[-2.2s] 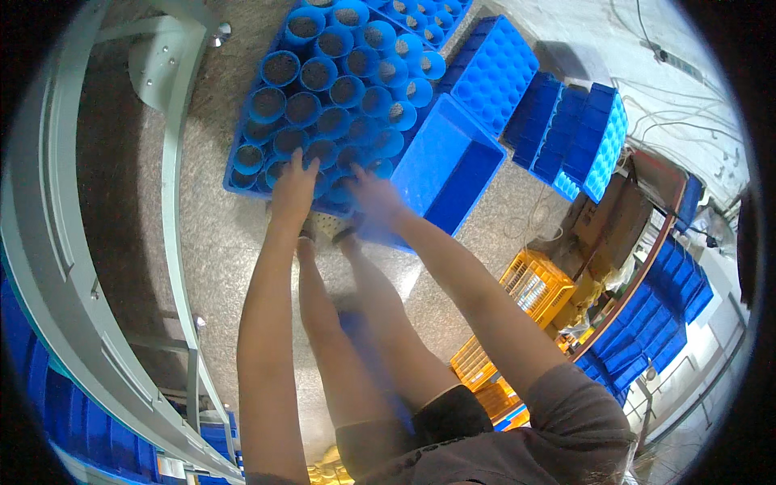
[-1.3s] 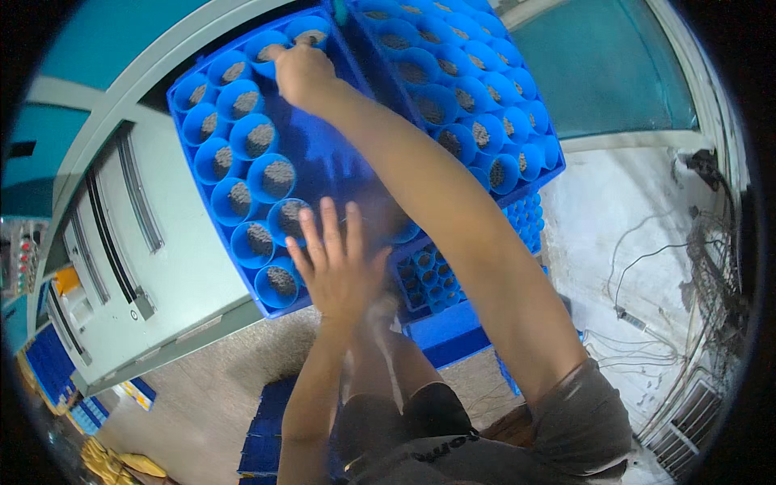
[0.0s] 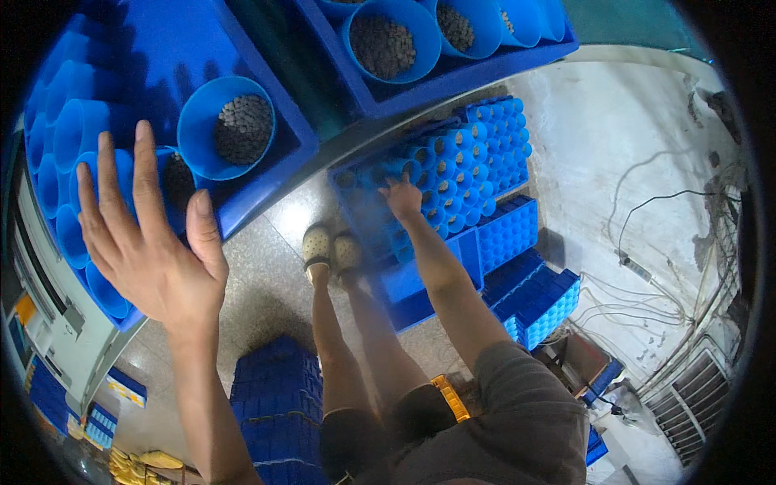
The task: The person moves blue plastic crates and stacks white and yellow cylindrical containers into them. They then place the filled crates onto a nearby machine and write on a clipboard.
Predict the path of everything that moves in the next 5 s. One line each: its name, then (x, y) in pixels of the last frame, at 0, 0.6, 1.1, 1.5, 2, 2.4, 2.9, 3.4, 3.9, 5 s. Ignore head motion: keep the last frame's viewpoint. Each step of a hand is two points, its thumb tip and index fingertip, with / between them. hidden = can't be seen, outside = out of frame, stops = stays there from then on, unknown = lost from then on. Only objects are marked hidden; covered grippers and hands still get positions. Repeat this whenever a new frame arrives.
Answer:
bunch of filled blue cups: (85, 206) (73, 194) (73, 307) (265, 355) (344, 307) (369, 251) (380, 233) hidden hidden hidden
bunch of filled blue cups: hidden hidden (59, 87) hidden (387, 272) (361, 199) (357, 199) hidden hidden hidden
bunch of filled blue cups: (91, 149) (91, 149) (91, 149) (91, 149) (91, 149) (91, 149) (91, 149) (91, 149) (54, 156) (377, 248)
bunch of filled blue cups: (71, 54) (71, 54) (71, 54) (71, 54) (71, 54) (71, 54) (71, 54) (71, 54) (112, 31) (376, 188)
left hand: (204, 184)/(155, 123) (88, 243)/(63, 205) (94, 389)/(66, 365) (278, 393)/(276, 390) (346, 318)/(347, 315) (368, 263)/(369, 263) (385, 246)/(384, 249) (119, 262)/(100, 249) (62, 237)/(59, 220) (376, 259)/(376, 261)
right hand: (381, 193)/(389, 181) (368, 300)/(358, 279) (81, 91)/(76, 85) unknown

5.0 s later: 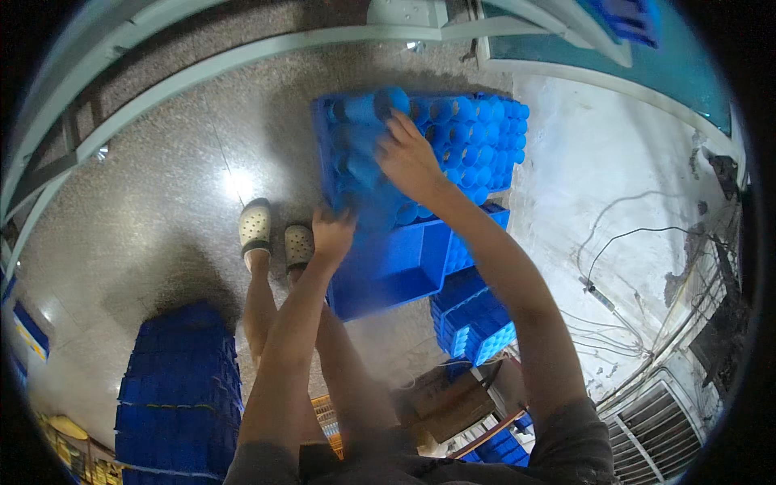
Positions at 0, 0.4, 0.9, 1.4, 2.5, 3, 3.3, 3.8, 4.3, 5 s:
blue crate packed with filled blue cups: (410, 158) (410, 158) (401, 160) (384, 161) (115, 261) stops
deep blue plastic crate: (388, 269) (388, 269) (388, 269) (388, 269) (370, 249) (368, 154) (375, 155) stops
bunch of filled blue cups: (376, 127) (351, 135) (352, 132) hidden hidden hidden hidden hidden hidden hidden
pair of filled blue cups: hidden hidden hidden hidden hidden hidden hidden hidden (695, 149) (399, 163)
left hand: (345, 219)/(345, 222) (359, 211)/(358, 211) (307, 159)/(312, 171) (302, 143)/(314, 157) (63, 340)/(70, 332) (104, 348)/(103, 346) (60, 309)/(44, 284) unknown
right hand: (391, 162)/(390, 158) (364, 151)/(363, 148) (344, 317)/(342, 303) (337, 357)/(340, 344) (326, 282)/(338, 274) (302, 195)/(306, 187) (301, 266)/(301, 259) unknown

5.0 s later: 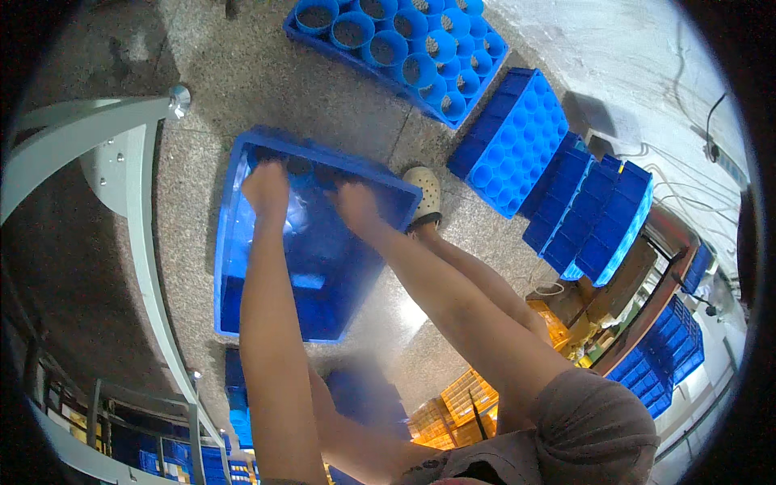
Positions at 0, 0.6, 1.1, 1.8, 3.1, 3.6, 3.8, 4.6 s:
pair of filled blue cups: hidden hidden hidden (275, 338) (269, 192) stops
pair of filled blue cups: hidden hidden hidden (368, 280) (328, 206) (328, 206) hidden hidden
bunch of filled blue cups: hidden hidden hidden hidden (441, 152) (385, 201) hidden hidden

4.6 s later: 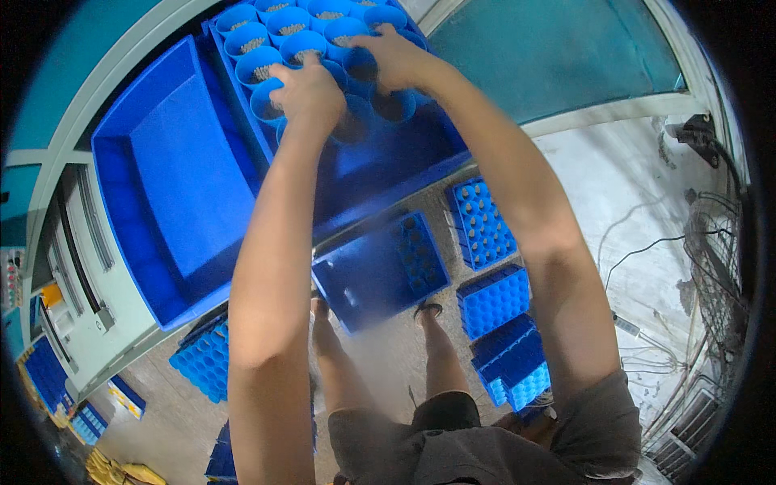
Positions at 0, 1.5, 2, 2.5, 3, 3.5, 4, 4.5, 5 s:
shallow blue plastic crate: (170, 182) (170, 182) (170, 182) (170, 182) (170, 182) (170, 182) (170, 182) (170, 182) (156, 232)
shallow blue plastic crate: (346, 115) (346, 115) (346, 115) (346, 115) (346, 115) (346, 115) (346, 115) (346, 115) (336, 68)
bunch of filled blue cups: (297, 99) (355, 285) hidden hidden hidden hidden hidden hidden hidden
bunch of filled blue cups: (373, 73) (388, 277) hidden hidden hidden hidden hidden hidden hidden
bunch of filled blue cups: hidden hidden (288, 38) (264, 32) (359, 371) (348, 284) (340, 262) hidden hidden
bunch of filled blue cups: hidden hidden (356, 25) (338, 23) (518, 283) (396, 258) (370, 241) hidden hidden
left hand: (326, 102)/(312, 51) (369, 307)/(363, 284) (307, 183)/(304, 151) (277, 23)/(274, 15) (309, 409)/(325, 383) (343, 291)/(338, 285) (344, 267)/(340, 261) (330, 294)/(321, 282) (208, 251)/(216, 246)
right hand: (384, 86)/(346, 40) (387, 289)/(381, 277) (444, 173)/(448, 155) (350, 8)/(349, 6) (542, 299)/(517, 291) (401, 270)/(392, 263) (369, 254)/(366, 251) (393, 285)/(396, 268) (424, 105)/(421, 118)

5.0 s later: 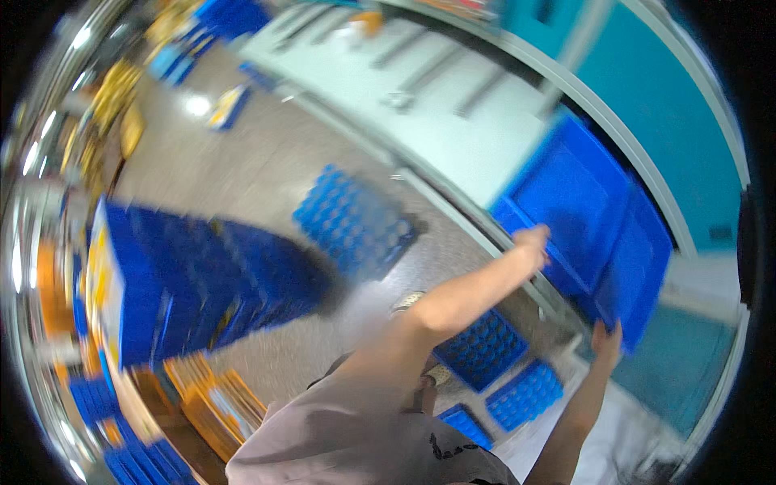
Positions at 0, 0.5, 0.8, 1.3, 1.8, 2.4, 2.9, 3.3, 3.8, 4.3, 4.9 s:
shallow blue plastic crate: (564, 200) (298, 361) (247, 432) (158, 406) (142, 386) (129, 380) stops
shallow blue plastic crate: (630, 267) (552, 305) (367, 365) (162, 370) (115, 344) (109, 364) stops
blue crate of empty blue cups: (466, 427) (466, 427) (466, 427) (466, 427) (466, 427) (466, 427) (466, 427) (466, 427) (459, 435) (448, 453) (419, 454)
green air blow gun: hidden hidden (148, 428) (148, 428) (148, 428) (143, 421) (140, 417) (262, 460) (335, 467) (378, 477) outside
left hand: (548, 233)/(540, 232) (281, 415)/(276, 406) (246, 466)/(247, 465) (173, 433)/(178, 427) (141, 395)/(145, 394) (134, 413)/(135, 410) (211, 440)/(219, 439) (335, 432)/(338, 427) (442, 407)/(440, 401) (436, 424)/(434, 416) (399, 398)/(394, 396)
right hand: (623, 317)/(611, 318) (524, 361)/(520, 361) (433, 374)/(436, 384) (190, 369)/(197, 370) (121, 336)/(124, 336) (131, 420)/(141, 427) (149, 433)/(144, 432) (255, 470)/(259, 472) (354, 477)/(353, 477) outside outside

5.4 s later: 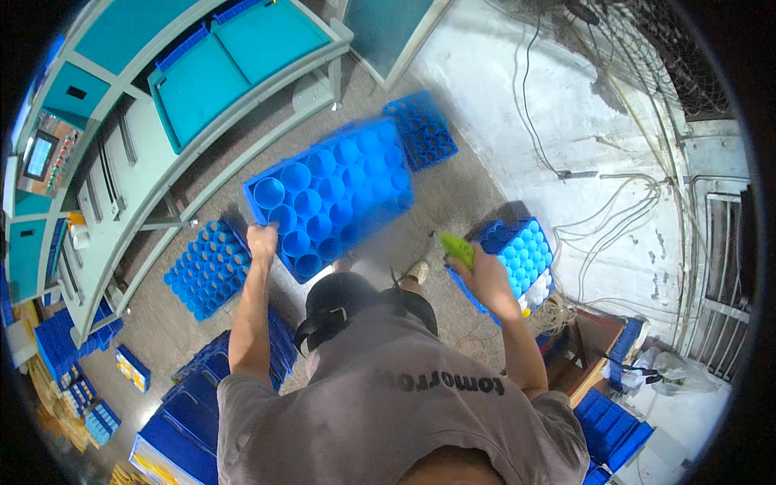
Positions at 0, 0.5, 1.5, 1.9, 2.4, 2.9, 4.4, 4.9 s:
blue crate of empty blue cups: (330, 198) (306, 184) (204, 109) (190, 80) stops
green air blow gun: (457, 249) (430, 208) (461, 242) (423, 261) (362, 377) (278, 429) (168, 412) (168, 422)
blue crate of empty blue cups: hidden hidden hidden hidden hidden (101, 467) (51, 352) (52, 353)
left hand: (274, 224)/(271, 231) (254, 224)/(256, 229) (205, 148)/(217, 148) (306, 271)/(305, 279) (333, 428)/(336, 427) (319, 459)/(322, 457) (59, 365)/(62, 363) (68, 374)/(68, 371)
right hand: (451, 264)/(468, 249) (419, 220)/(439, 207) (447, 254)/(462, 249) (405, 286)/(424, 266) (359, 404)/(357, 386) (283, 446)/(278, 443) (154, 420)/(153, 413) (153, 425)/(150, 418)

